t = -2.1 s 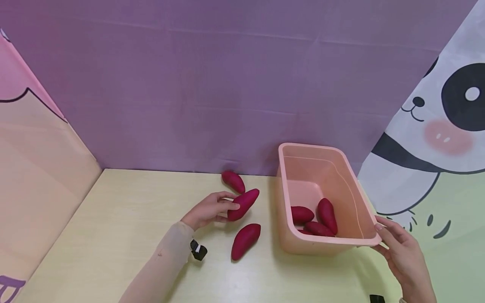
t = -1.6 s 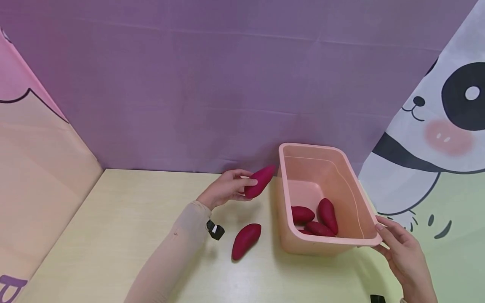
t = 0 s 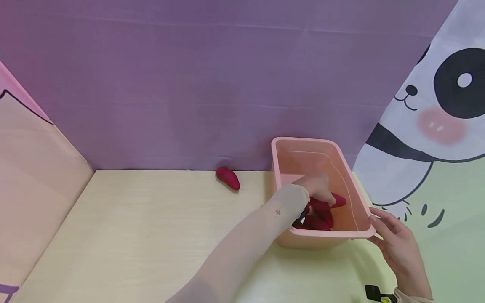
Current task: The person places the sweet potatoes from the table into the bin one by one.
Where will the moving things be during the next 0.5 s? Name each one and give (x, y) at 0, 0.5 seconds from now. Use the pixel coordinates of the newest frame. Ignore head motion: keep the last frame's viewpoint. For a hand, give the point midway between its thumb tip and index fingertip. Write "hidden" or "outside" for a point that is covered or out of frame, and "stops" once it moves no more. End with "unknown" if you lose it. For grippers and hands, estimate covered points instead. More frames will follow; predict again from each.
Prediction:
purple-red sweet potato: (330, 201) (315, 213)
left hand: (320, 201) (327, 187)

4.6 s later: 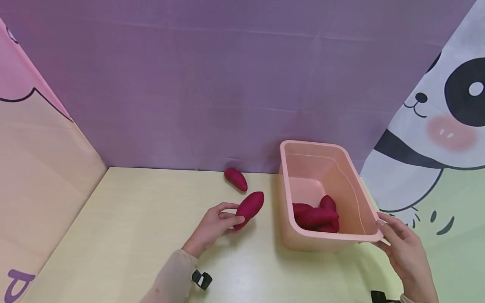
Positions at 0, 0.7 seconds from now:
purple-red sweet potato: (249, 209) (290, 161)
left hand: (236, 211) (275, 165)

